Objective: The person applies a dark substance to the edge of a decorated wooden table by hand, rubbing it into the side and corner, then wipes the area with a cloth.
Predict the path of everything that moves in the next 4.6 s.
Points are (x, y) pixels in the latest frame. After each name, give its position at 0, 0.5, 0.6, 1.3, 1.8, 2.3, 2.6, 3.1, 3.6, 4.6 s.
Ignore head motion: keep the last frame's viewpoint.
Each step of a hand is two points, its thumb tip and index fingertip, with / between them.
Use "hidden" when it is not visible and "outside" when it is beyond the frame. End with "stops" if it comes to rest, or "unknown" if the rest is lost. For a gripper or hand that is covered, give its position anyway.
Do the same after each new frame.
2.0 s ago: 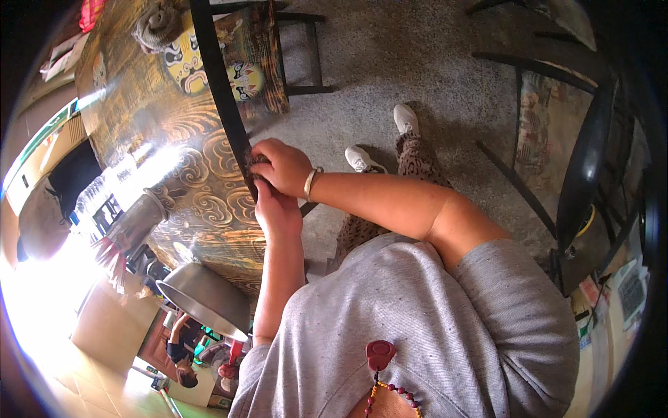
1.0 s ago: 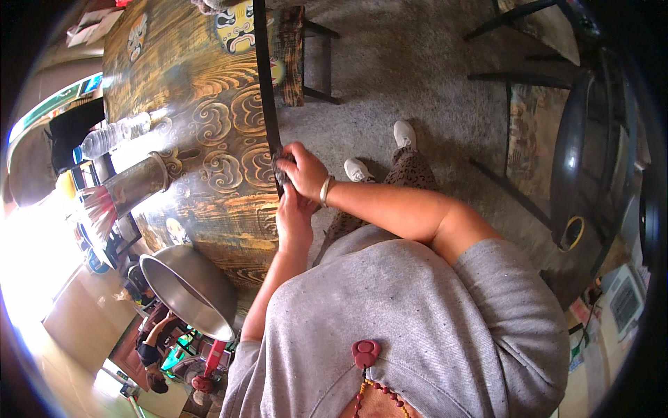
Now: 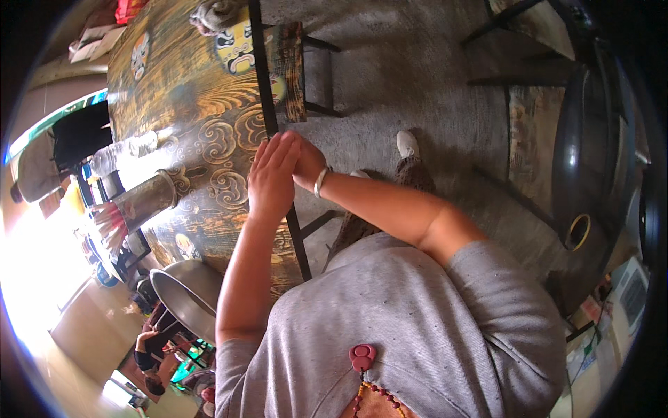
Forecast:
dark steel wool scrubber: (285, 152) (280, 142) (283, 144) (298, 178) (302, 203) (298, 205) (292, 182) (300, 217) (296, 211) (290, 200)
left hand: (281, 159)/(289, 138) (280, 160)/(286, 141) (276, 153)/(283, 134) (294, 193)/(294, 172) (308, 223)/(307, 204) (302, 223)/(300, 205) (292, 202)/(289, 185) (297, 226)/(295, 213) (296, 224)/(298, 217) (291, 215)/(292, 207)
right hand: (281, 149)/(281, 141) (280, 157)/(278, 143) (277, 151)/(275, 138) (292, 178)/(290, 172) (307, 208)/(308, 203) (305, 209)/(300, 201) (295, 191)/(290, 182) (302, 217)/(296, 208) (300, 216)/(298, 207) (294, 205)/(291, 196)

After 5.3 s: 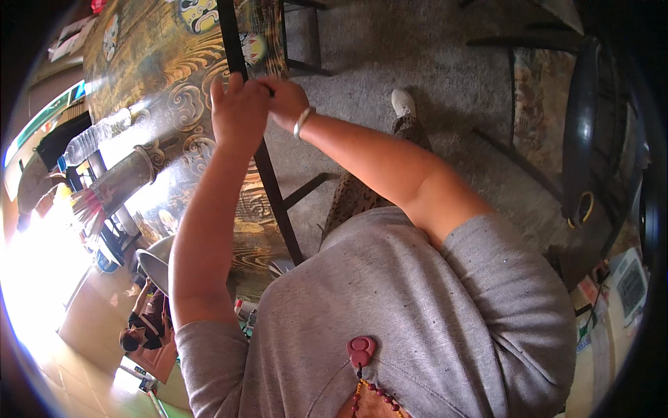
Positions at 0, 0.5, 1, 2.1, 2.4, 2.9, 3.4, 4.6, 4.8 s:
dark steel wool scrubber: (263, 90) (284, 177) (280, 181) (304, 194) (308, 210) (350, 216) (295, 206) (299, 214) (307, 238)
left hand: (256, 102)/(258, 99) (281, 188)/(280, 188) (281, 194)/(279, 194) (276, 199)/(270, 181) (302, 210)/(291, 194) (346, 227)/(325, 214) (292, 254)/(281, 243) (301, 263)/(296, 253) (307, 250)/(321, 233)
right hand: (256, 96)/(258, 92) (280, 181)/(279, 175) (281, 190)/(282, 184) (304, 178)/(297, 173) (310, 207)/(305, 195) (352, 210)/(344, 202) (293, 214)/(290, 197) (303, 222)/(303, 208) (306, 241)/(304, 228)

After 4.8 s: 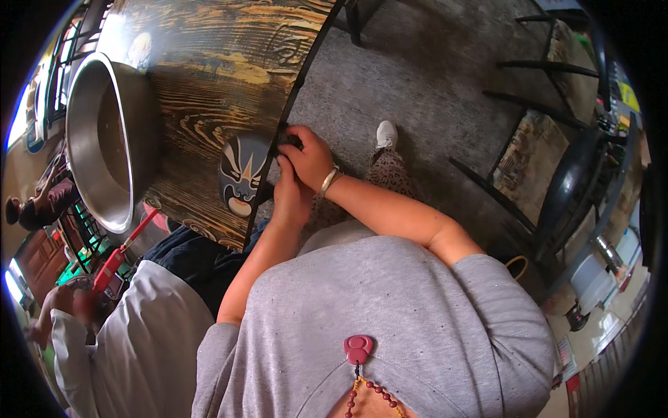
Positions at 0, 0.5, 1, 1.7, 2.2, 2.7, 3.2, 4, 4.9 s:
dark steel wool scrubber: (287, 142) (287, 152) (285, 163) (285, 159) (296, 134) (294, 138) (273, 188) (268, 215) (288, 145)
left hand: (282, 154)/(302, 148) (284, 159)/(297, 145) (286, 168)/(298, 153) (290, 170)/(301, 156) (294, 147)/(303, 136) (287, 150)/(296, 139) (281, 198)/(282, 186) (274, 221)/(275, 211) (292, 148)/(297, 138)
right hand: (285, 144)/(291, 129) (287, 148)/(290, 138) (286, 158)/(287, 150) (287, 163)/(284, 154) (295, 134)/(295, 125) (290, 139)/(291, 127) (273, 187)/(273, 171) (268, 212)/(267, 202) (293, 138)/(290, 131)

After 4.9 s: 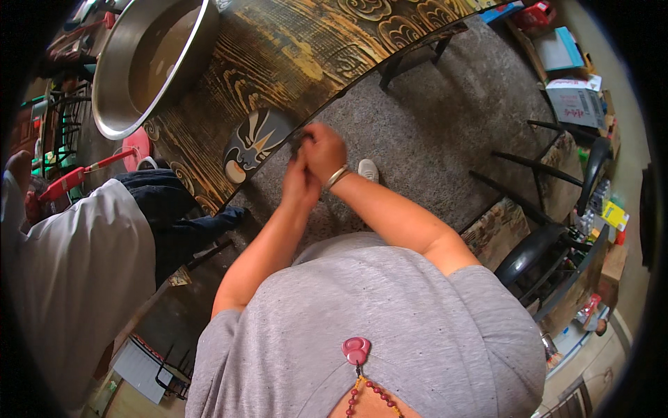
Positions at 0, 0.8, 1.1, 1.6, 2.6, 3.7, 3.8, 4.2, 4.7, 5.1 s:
dark steel wool scrubber: (300, 141) (277, 165) (295, 145) (243, 200) (273, 169) (250, 193) (242, 206) (272, 170) (254, 192) (290, 152)
left hand: (301, 145)/(308, 139) (279, 171)/(284, 164) (289, 156)/(292, 150) (245, 206)/(247, 201) (264, 176)/(267, 171) (246, 200)/(248, 197) (238, 210)/(240, 207) (265, 172)/(266, 169) (246, 197)/(247, 193) (281, 157)/(281, 156)
right hand: (308, 136)/(308, 130) (286, 160)/(289, 151) (299, 145)/(303, 137) (246, 196)/(248, 186) (274, 163)/(281, 153) (254, 180)/(261, 173) (240, 195)/(248, 188) (280, 159)/(282, 151) (263, 176)/(265, 173) (295, 143)/(299, 139)

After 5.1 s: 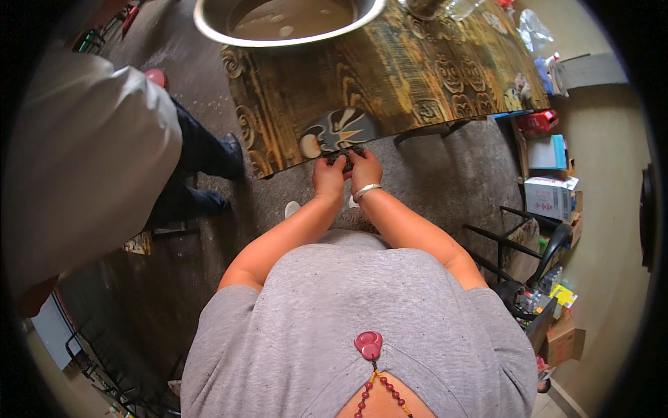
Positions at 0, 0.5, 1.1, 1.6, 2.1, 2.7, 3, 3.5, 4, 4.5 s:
dark steel wool scrubber: (344, 157) (334, 157) (395, 141) (372, 150) (342, 163) (388, 149) (321, 169) (349, 157) (366, 151) (348, 157)
left hand: (342, 155)/(339, 156) (339, 155)/(335, 154) (399, 140)/(396, 144) (371, 149)/(369, 150) (343, 166)/(339, 162) (387, 149)/(383, 148) (319, 172)/(316, 168) (344, 159)/(344, 157) (362, 152)/(362, 149) (346, 153)/(346, 151)
right hand: (350, 152)/(351, 150) (340, 150)/(341, 152) (400, 141)/(398, 140) (383, 144)/(380, 146) (354, 154)/(355, 157) (397, 142)/(397, 142) (328, 161)/(332, 164) (356, 153)/(358, 154) (378, 146)/(378, 150) (365, 149)/(367, 155)

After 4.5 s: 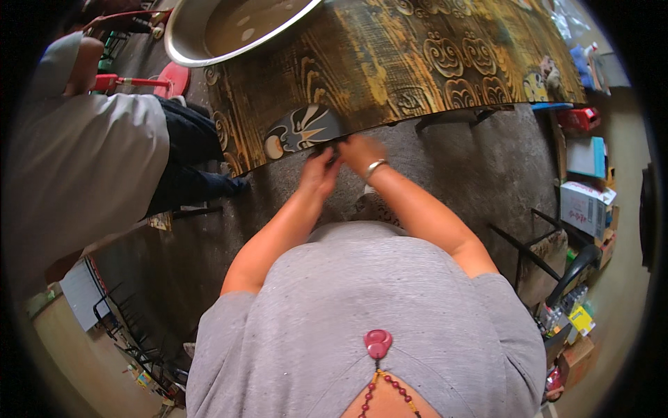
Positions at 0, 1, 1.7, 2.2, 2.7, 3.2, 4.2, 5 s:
dark steel wool scrubber: (330, 152) (265, 176) (297, 160) (288, 164) (372, 140) (330, 150) (264, 171) (281, 167)
left hand: (329, 147)/(331, 144) (264, 176)/(264, 171) (290, 161)/(291, 157) (284, 162)/(288, 159) (365, 137)/(368, 139) (325, 147)/(328, 142) (260, 171)/(263, 165) (276, 167)/(279, 162)
right hand: (344, 144)/(351, 149) (272, 174)/(284, 173) (307, 159)/(313, 163) (299, 161)/(307, 164) (385, 136)/(387, 142) (341, 153)/(346, 152) (269, 168)/(280, 169) (289, 168)/(297, 168)

